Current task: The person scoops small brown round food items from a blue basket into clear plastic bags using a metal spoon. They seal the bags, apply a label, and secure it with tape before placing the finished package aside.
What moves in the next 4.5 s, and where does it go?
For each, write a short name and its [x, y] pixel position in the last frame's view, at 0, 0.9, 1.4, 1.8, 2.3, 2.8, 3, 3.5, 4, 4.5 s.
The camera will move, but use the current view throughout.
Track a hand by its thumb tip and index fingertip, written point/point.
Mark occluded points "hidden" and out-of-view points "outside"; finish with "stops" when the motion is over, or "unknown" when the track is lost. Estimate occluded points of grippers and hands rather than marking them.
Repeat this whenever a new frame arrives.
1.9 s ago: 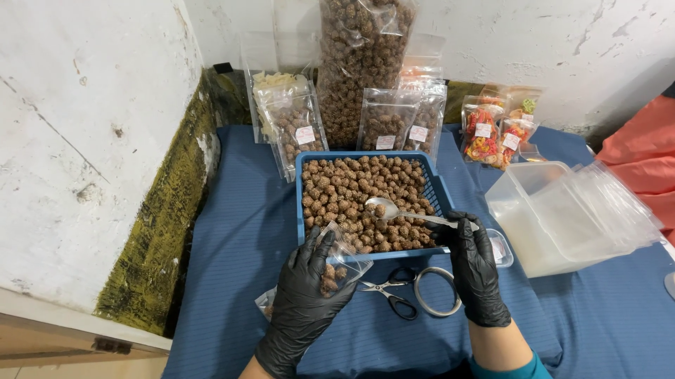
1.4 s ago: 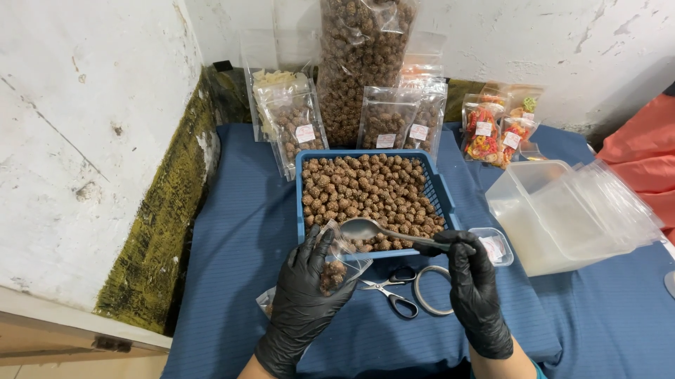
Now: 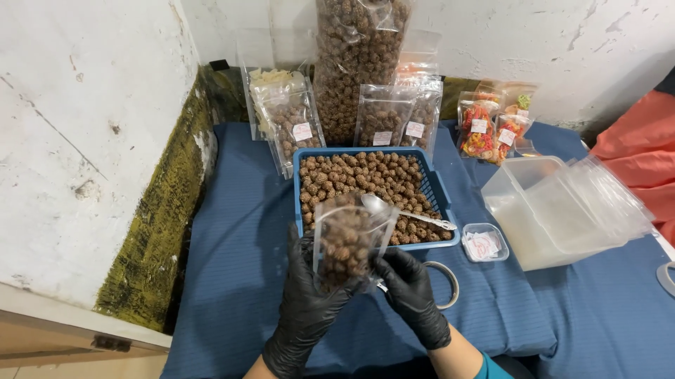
clear zip bag of brown balls: [348, 245] [372, 224] [355, 233] [338, 262] [341, 259] [339, 258] [337, 258] [339, 270] [345, 275] [350, 282]
left hand: [363, 284]/[292, 224] [351, 270]/[344, 271] [347, 275]/[335, 259] [326, 265]/[297, 218] [345, 268]/[342, 247] [338, 267]/[305, 219] [341, 268]/[319, 225] [344, 268]/[335, 249] [338, 266]/[334, 253] [354, 280]/[351, 267]
right hand: [377, 266]/[376, 254] [377, 256]/[370, 235] [368, 265]/[364, 239] [340, 286]/[333, 257] [355, 279]/[353, 250] [348, 276]/[345, 259] [346, 277]/[342, 255] [354, 274]/[353, 247] [365, 270]/[369, 260] [364, 277]/[360, 264]

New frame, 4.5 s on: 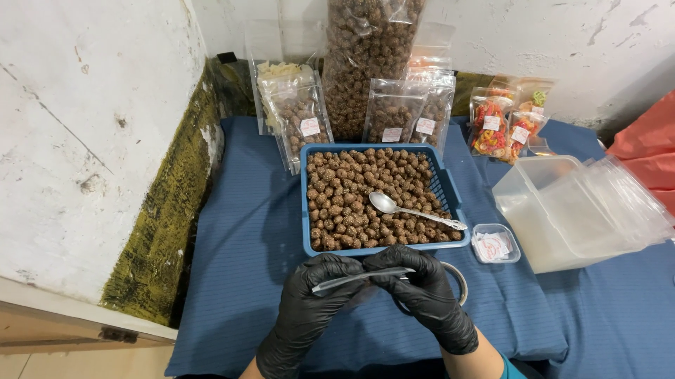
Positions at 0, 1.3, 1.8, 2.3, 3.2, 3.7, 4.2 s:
clear zip bag of brown balls: [359, 282] [370, 309] [365, 306] [351, 298] [370, 311] [356, 305] [308, 319]
left hand: [362, 281]/[360, 267] [367, 314]/[360, 300] [358, 296]/[356, 286] [328, 287]/[326, 277] [358, 297]/[350, 291] [311, 281]/[301, 293] [280, 321]/[240, 288]
right hand: [372, 278]/[369, 264] [375, 310]/[376, 290] [376, 292]/[375, 284] [400, 277]/[393, 268] [407, 299]/[403, 286] [407, 266]/[402, 257] [512, 247]/[504, 240]

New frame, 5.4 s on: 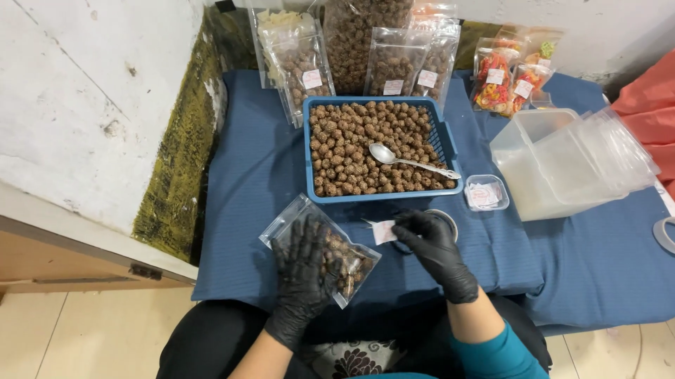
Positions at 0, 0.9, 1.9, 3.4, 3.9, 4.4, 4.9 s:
small white paper label: [384, 232] [332, 252] [326, 249] stops
roll of clear tape: [438, 228] [438, 228] [438, 228] [426, 234] [377, 255] stops
left hand: [337, 261]/[323, 224] [327, 265]/[315, 233] [313, 256]/[311, 232] [318, 257]/[299, 225] [401, 292]/[350, 222] [398, 283]/[352, 232] [401, 294]/[356, 240]
right hand: [394, 230]/[393, 221] [335, 243]/[332, 236] [332, 294]/[323, 258] [435, 259]/[436, 248] [401, 280]/[401, 267] [396, 279]/[391, 266] [401, 287]/[398, 276]

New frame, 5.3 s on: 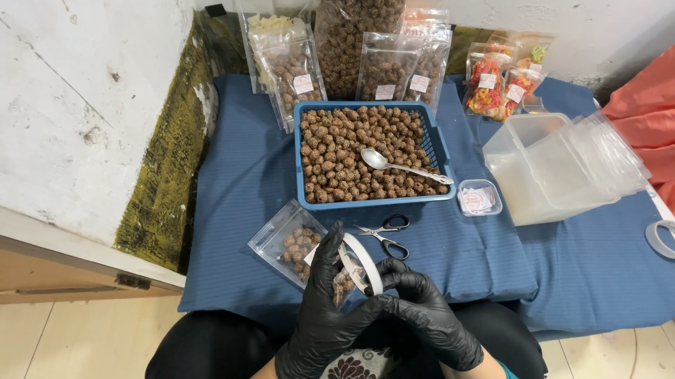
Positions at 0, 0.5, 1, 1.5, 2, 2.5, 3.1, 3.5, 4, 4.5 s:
roll of clear tape: [360, 265] [361, 273] [365, 287] [364, 281] [352, 272] [348, 269] [351, 278] [350, 279] [347, 276] [274, 258]
black-handled scissors: [382, 234] [382, 234] [382, 234] [382, 234] [399, 238] [403, 287] [401, 281] [403, 264] [408, 246] [402, 242]
left hand: [382, 298]/[338, 233] [377, 298]/[348, 241] [379, 308]/[365, 249] [380, 309]/[357, 238] [369, 303]/[341, 237] [365, 295]/[335, 233] [357, 305]/[345, 244] [355, 306]/[344, 244] [357, 303]/[338, 239] [276, 271]/[253, 231]
right hand: [380, 299]/[372, 293] [394, 282]/[396, 264] [402, 288]/[397, 275] [407, 236]/[408, 227] [400, 246]/[407, 240] [406, 317]/[408, 278] [407, 308]/[410, 272] [408, 288]/[413, 261] [406, 275]/[417, 247] [362, 287]/[360, 242]

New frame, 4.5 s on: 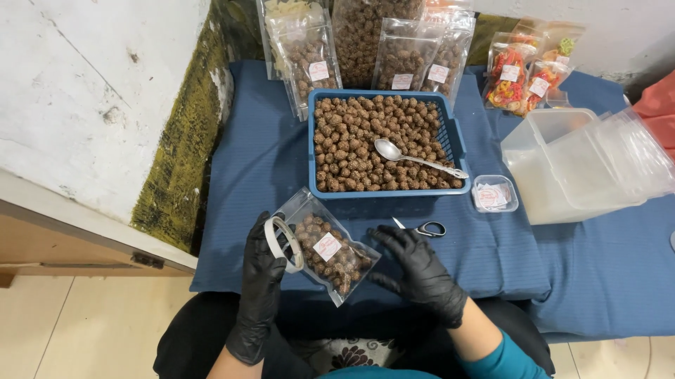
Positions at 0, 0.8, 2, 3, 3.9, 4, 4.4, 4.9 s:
clear zip bag of brown balls: [322, 245] [309, 244] [308, 250] stops
small white paper label: [327, 246] [311, 244] [314, 242] [305, 243] stops
roll of clear tape: [284, 244] [281, 241] [358, 253] [366, 255] [343, 226] [342, 226] [333, 229] [331, 230]
left hand: [285, 257]/[264, 217] [279, 249]/[262, 216] [314, 249]/[320, 241] [324, 256]/[328, 256] [292, 240]/[289, 248] [293, 241]/[288, 251] [295, 244]/[288, 255] [298, 243]/[288, 252]
right hand: [369, 277]/[370, 233] [320, 293]/[314, 249] [380, 226]/[370, 245] [376, 250]/[376, 253] [331, 223]/[330, 219] [329, 225]/[328, 220] [322, 231]/[321, 228] [315, 231]/[314, 227]

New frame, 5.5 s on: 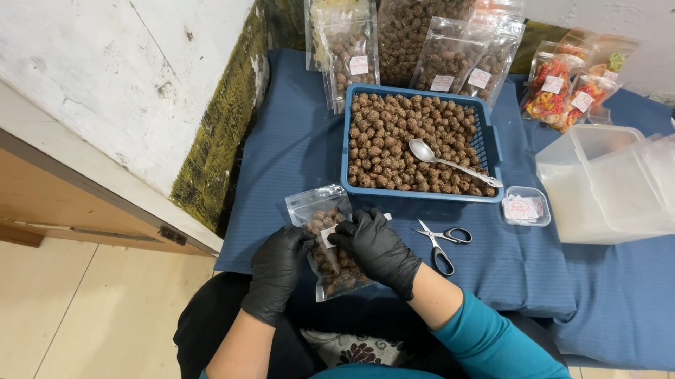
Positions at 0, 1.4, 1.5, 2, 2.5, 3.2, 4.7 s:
small white paper label: [329, 236] [338, 244] [338, 242] [340, 248] [342, 244] [344, 241] [348, 243]
roll of clear tape: [380, 218] [365, 216] [364, 215] [364, 214] [361, 217] [363, 217] [366, 214]
black-handled scissors: [440, 241] [439, 241] [444, 241] [371, 267] [369, 255] stops
left hand: [316, 231]/[307, 237] [347, 244]/[348, 234] [347, 230]/[344, 218] [356, 227]/[348, 227] [349, 235]/[351, 222] [347, 230]/[347, 218] [352, 231]/[351, 220]
right hand: [349, 241]/[336, 241] [437, 256]/[449, 236] [445, 265]/[457, 239] [371, 280]/[378, 266] [366, 266]/[377, 266] [368, 264]/[381, 267] [371, 266]/[386, 258]

